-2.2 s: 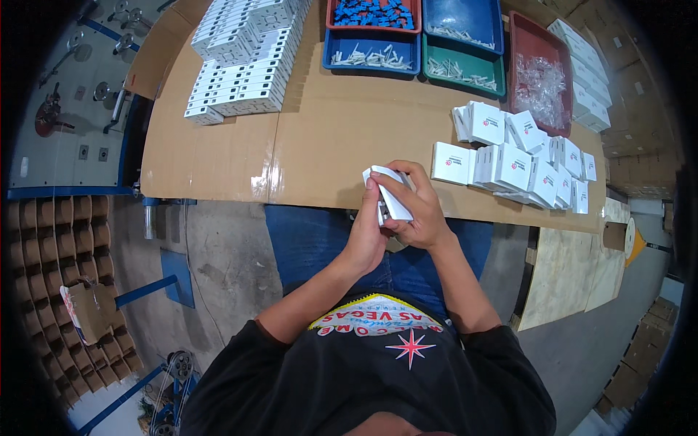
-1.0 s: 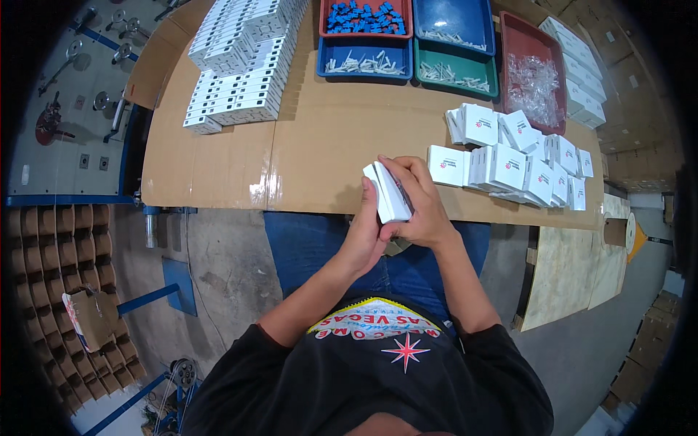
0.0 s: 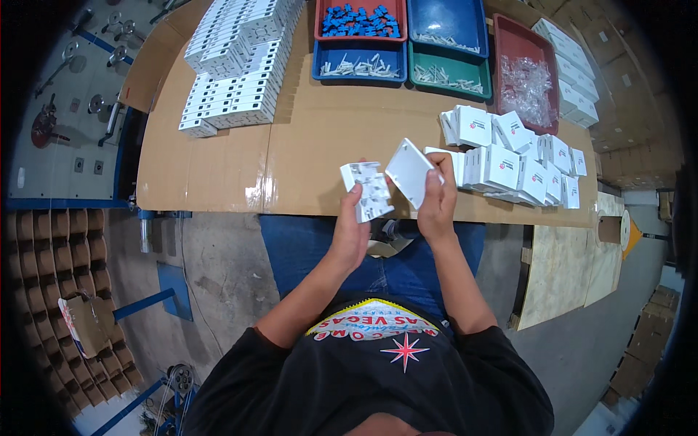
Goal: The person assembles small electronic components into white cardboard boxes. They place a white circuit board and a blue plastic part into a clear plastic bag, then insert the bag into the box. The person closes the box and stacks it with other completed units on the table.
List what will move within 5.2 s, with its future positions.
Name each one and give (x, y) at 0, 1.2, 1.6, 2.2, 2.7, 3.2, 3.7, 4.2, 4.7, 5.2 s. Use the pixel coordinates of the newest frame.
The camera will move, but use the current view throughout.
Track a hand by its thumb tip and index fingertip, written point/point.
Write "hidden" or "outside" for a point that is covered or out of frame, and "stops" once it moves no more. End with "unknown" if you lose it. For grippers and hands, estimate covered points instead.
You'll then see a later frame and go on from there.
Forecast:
white plastic box base: (368, 191) (334, 155) stops
white square box lid: (412, 172) (393, 157) stops
small clear plastic bag: hidden hidden hidden hidden (547, 95) (447, 158) (403, 173) (404, 179) stops
left hand: (354, 183)/(367, 164) (338, 176)/(316, 139) (335, 172)/(309, 140) (332, 169)/(305, 140) (323, 166)/(298, 140) (433, 161)/(428, 147) (403, 175)/(400, 162) (394, 174)/(398, 164) (397, 175)/(397, 165) (394, 175)/(395, 172)
right hand: (425, 171)/(415, 154) (387, 184)/(390, 166) (429, 153)/(424, 140) (530, 98)/(531, 90) (548, 92)/(547, 89) (461, 152)/(458, 140) (419, 174)/(415, 168) (407, 183)/(410, 171) (415, 186)/(419, 185) (416, 184)/(418, 179)

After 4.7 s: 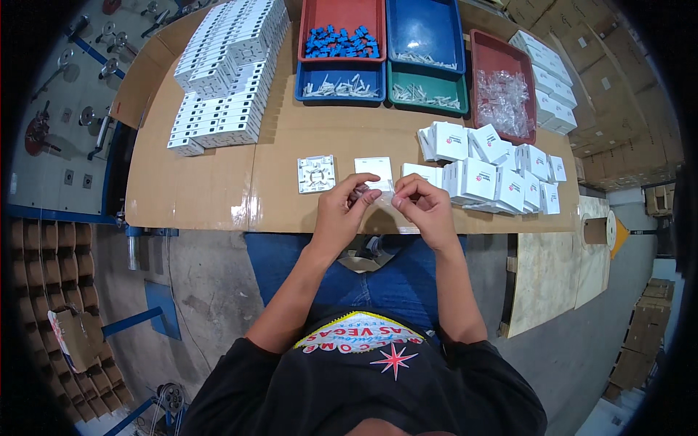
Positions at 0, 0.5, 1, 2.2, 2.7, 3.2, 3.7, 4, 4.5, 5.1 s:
small clear plastic bag: (382, 198) (380, 198) (379, 203) (373, 204) (370, 203) (360, 205) (352, 202) (353, 207) (344, 215) (341, 189)
left hand: (376, 192)/(376, 182) (373, 192)/(375, 189) (372, 193)/(376, 200) (364, 199)/(367, 196) (363, 200)/(365, 193) (369, 213)/(364, 193) (363, 207)/(360, 198) (362, 211)/(360, 201) (354, 219)/(350, 203) (353, 195)/(345, 174)
right hand: (394, 202)/(397, 201) (395, 199)/(396, 195) (393, 201)/(395, 196) (382, 202)/(384, 200) (385, 200)/(385, 199) (376, 204)/(375, 198) (408, 159)/(403, 145) (440, 90)/(438, 87) (423, 87)/(428, 85) (415, 100)/(410, 92)

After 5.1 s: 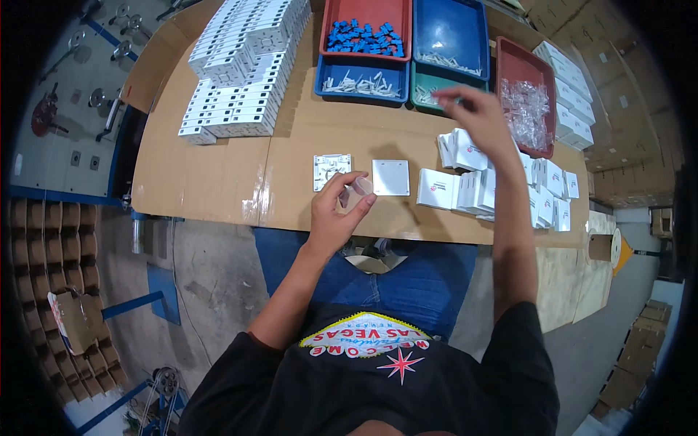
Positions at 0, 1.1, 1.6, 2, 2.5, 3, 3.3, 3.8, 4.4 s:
small clear plastic bag: (357, 191) (366, 205) (358, 200) (356, 207) (347, 212) (356, 186) (369, 187) (374, 195) (361, 198)
thin clear splice sleeve: (450, 100) (371, 193) hidden hidden hidden hidden hidden hidden hidden
thin clear splice sleeve: hidden hidden hidden hidden hidden (453, 79) (411, 167) (381, 187) hidden
left hand: (369, 198)/(362, 176) (372, 213)/(375, 180) (370, 211)/(364, 182) (369, 215)/(363, 189) (360, 220)/(353, 194) (369, 198)/(360, 165) (382, 200)/(376, 164) (386, 207)/(386, 173) (376, 205)/(372, 168)
right hand: (439, 105)/(434, 96) (378, 211)/(375, 204) (417, 166)/(411, 158) (458, 95)/(461, 92) (446, 97)/(455, 94) (461, 82)/(459, 79) (420, 170)/(420, 162) (387, 194)/(386, 186) (375, 203)/(371, 195)

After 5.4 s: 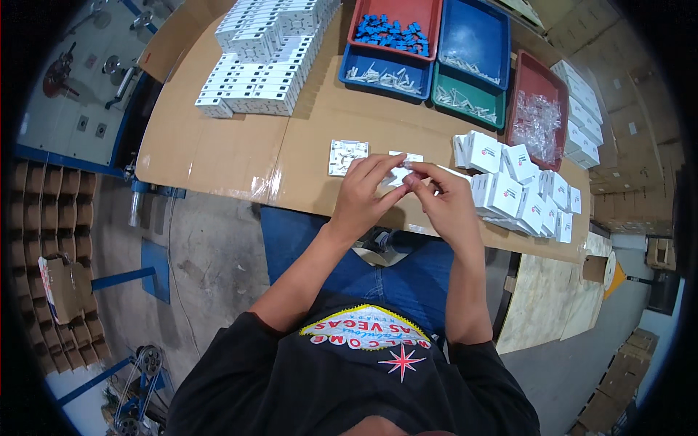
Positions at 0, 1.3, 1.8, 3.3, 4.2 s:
small clear plastic bag: (396, 178) (360, 197) (367, 176) (389, 191) (396, 178)
thin clear splice sleeve: hidden hidden (459, 100) (397, 184) hidden
left hand: (402, 188)/(403, 156) (374, 204)/(366, 177) (383, 185)/(372, 153) (398, 199)/(401, 164) (400, 197)/(393, 157)
right hand: (410, 181)/(409, 169) (480, 71)/(480, 66) (464, 105)/(463, 94) (401, 187)/(401, 181) (416, 180)/(413, 172)

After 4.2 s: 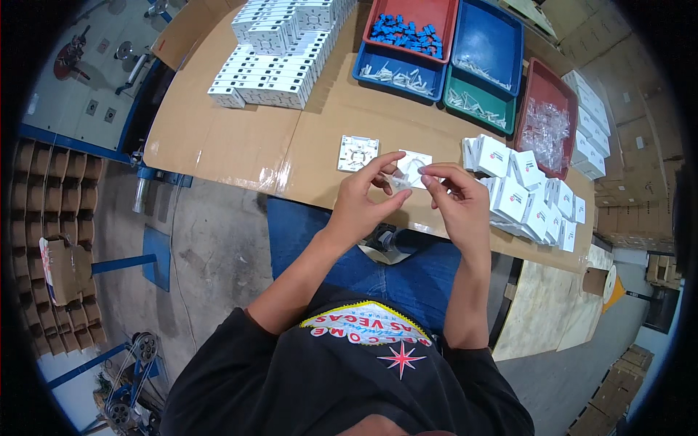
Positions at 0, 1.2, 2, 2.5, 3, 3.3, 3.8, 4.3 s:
small clear plastic bag: (405, 175) (375, 168) (377, 179) (374, 176) (378, 174) (379, 172) (390, 179) (400, 168)
thin clear splice sleeve: hidden hidden hidden hidden (425, 74) (419, 128) (397, 170) hidden
left hand: (407, 195)/(403, 155) (384, 176)/(376, 153) (391, 186)/(382, 162) (388, 183)/(379, 157) (389, 183)/(380, 156) (391, 183)/(382, 154) (400, 191)/(396, 160) (403, 192)/(390, 154)
right hand: (425, 179)/(422, 171) (401, 154)/(399, 148) (414, 83)/(416, 80) (415, 84)/(415, 81) (422, 73)/(424, 72) (421, 130)/(420, 125) (405, 171)/(406, 166) (409, 176)/(409, 175)

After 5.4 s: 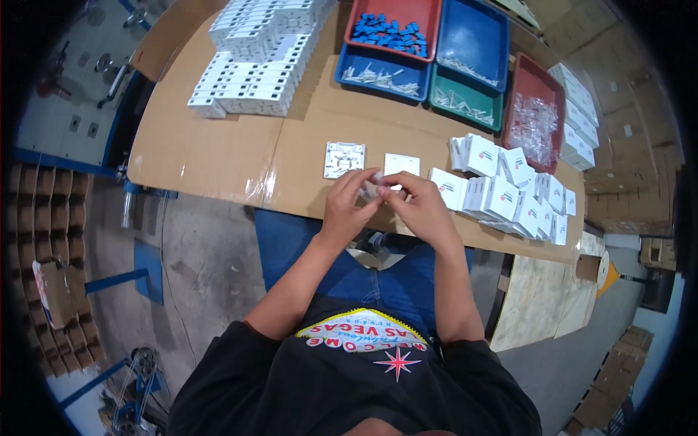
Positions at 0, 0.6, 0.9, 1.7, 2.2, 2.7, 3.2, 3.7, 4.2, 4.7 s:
small clear plastic bag: (372, 189) (365, 186) (364, 188) (376, 174) (389, 185) (396, 194) (395, 190) (391, 193) stops
thin clear splice sleeve: hidden hidden hidden (459, 123) (397, 177) hidden hidden hidden hidden hidden
left hand: (380, 195)/(375, 171) (379, 193)/(370, 172) (378, 195)/(368, 177) (393, 180)/(380, 157) (399, 192)/(391, 165) (405, 201)/(402, 175) (391, 181)/(392, 169) (387, 181)/(390, 173) (383, 182)/(386, 175) (383, 186)/(386, 176)
right hand: (383, 192)/(381, 182) (456, 94)/(460, 91) (450, 94)/(454, 87) (474, 123)/(477, 118) (408, 181)/(411, 175) (409, 193)/(410, 187) (414, 197)/(412, 191) (407, 192)/(405, 184) (404, 191)/(403, 187) (400, 191)/(401, 184)

